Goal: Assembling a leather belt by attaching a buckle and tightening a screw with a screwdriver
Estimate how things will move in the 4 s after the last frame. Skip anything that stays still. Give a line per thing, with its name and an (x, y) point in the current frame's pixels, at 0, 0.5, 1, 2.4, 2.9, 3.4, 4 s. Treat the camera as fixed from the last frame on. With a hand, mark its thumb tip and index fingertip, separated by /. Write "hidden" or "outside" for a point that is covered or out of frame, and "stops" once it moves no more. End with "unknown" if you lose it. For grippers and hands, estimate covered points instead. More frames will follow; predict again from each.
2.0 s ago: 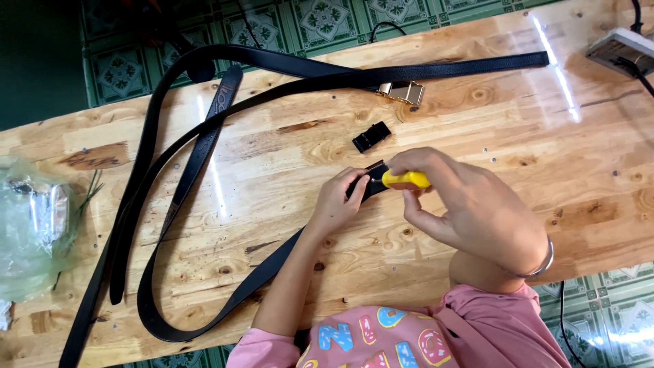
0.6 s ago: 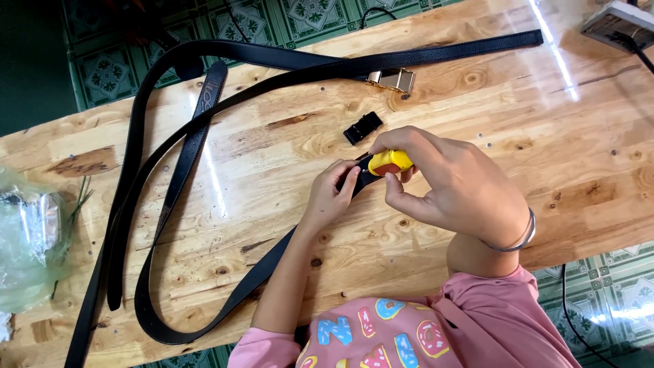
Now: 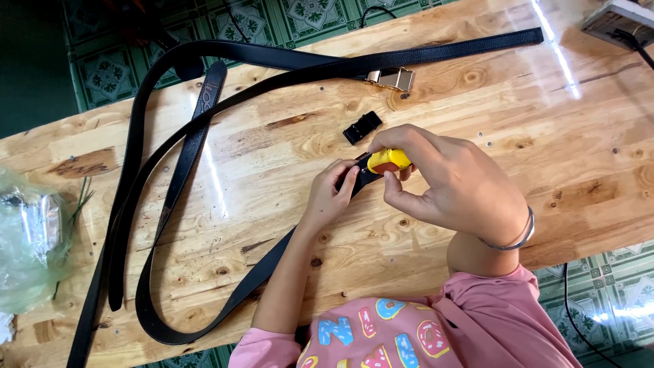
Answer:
yellow-handled screwdriver: (385, 162) (384, 163) (382, 165) (390, 151) (376, 154) (376, 148) (366, 154)
right hand: (395, 172)/(381, 146) (393, 172)/(378, 149) (389, 174)/(373, 149) (364, 161)/(364, 119) (356, 169)/(356, 119) (375, 157)/(363, 110) (357, 168)/(347, 141)

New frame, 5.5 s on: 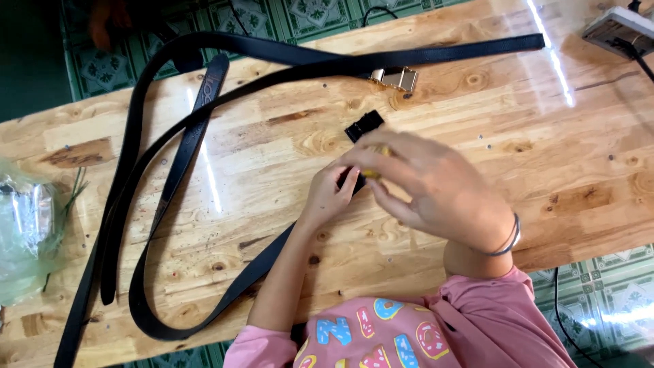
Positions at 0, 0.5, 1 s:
yellow-handled screwdriver: (376, 164) (388, 165) (415, 173)
wide black belt with pin buckle: (140, 313) (142, 317) (142, 331)
left hand: (356, 172)/(356, 180) (359, 169)/(365, 168) (361, 172)/(363, 171)
right hand: (368, 182)/(347, 159) (385, 183)/(378, 144) (399, 187)/(424, 163)

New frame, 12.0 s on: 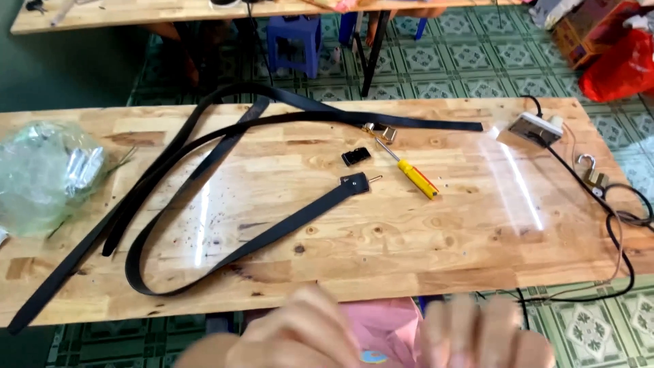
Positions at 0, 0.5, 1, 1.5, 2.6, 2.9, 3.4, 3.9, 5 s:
wide black belt with pin buckle: (134, 276) (134, 276) (134, 276) (134, 276) (143, 284) (153, 283) (179, 276) (178, 278) (168, 282)

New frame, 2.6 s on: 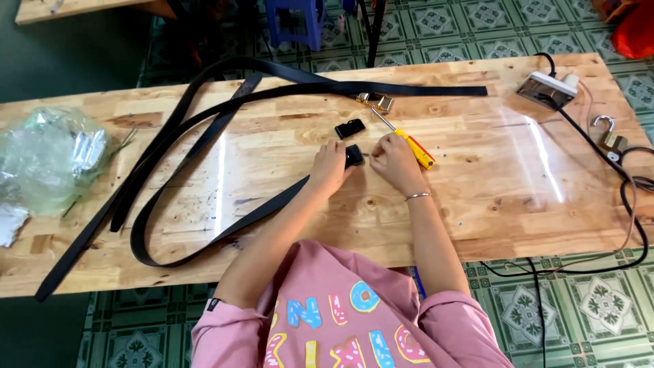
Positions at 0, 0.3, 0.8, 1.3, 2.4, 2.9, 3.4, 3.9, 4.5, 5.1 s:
wide black belt with pin buckle: (140, 251) (147, 250) (170, 242) (173, 244) (158, 249) (171, 242) stops
narrow black leather strap: (260, 95) (260, 95) (260, 95) (260, 95) (260, 95) (260, 95) (260, 95) (260, 100) (253, 119) (163, 209)
small black buckle: (349, 129) (349, 129) (349, 129) (349, 129) (349, 129) (350, 137) (367, 131) (364, 133) (368, 132) (369, 129)
left hand: (354, 168)/(342, 149) (356, 170)/(346, 151) (365, 161)/(365, 129) (363, 163)/(357, 136) (328, 256)/(342, 237) (324, 274)/(341, 236) (316, 124)/(320, 99) (301, 107)/(302, 81) (310, 105)/(299, 106) (205, 186)/(199, 199)
right hand: (371, 159)/(376, 155) (372, 153)/(376, 148) (374, 139)/(363, 143) (380, 140)/(382, 127) (358, 153)/(347, 138) (345, 157)/(345, 147) (376, 134)/(385, 121) (374, 133)/(379, 121) (376, 134)/(383, 121) (374, 132)/(376, 120)

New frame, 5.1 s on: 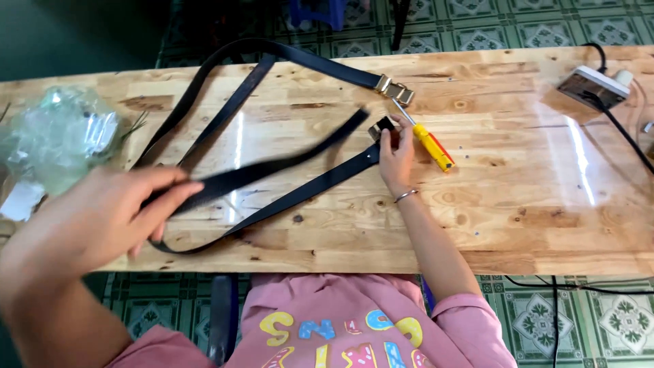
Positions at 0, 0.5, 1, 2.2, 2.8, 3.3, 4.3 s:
narrow black leather strap: (169, 199) (159, 295) (206, 353) (198, 352) (196, 354) stops
small black buckle: (384, 125) (383, 129) (364, 148) (347, 152) (351, 162) (347, 155) (366, 149)
left hand: (190, 194)/(186, 206) (197, 289)/(189, 307) (288, 254)/(289, 227) (342, 164)/(338, 151) (340, 170)/(340, 157) (338, 170)/(338, 154) (349, 171)/(351, 171)
right hand: (387, 131)/(391, 118) (383, 136)/(385, 124) (358, 153)/(358, 142) (345, 168)/(340, 154) (359, 157)/(355, 146) (342, 167)/(344, 157) (364, 149)/(368, 145)

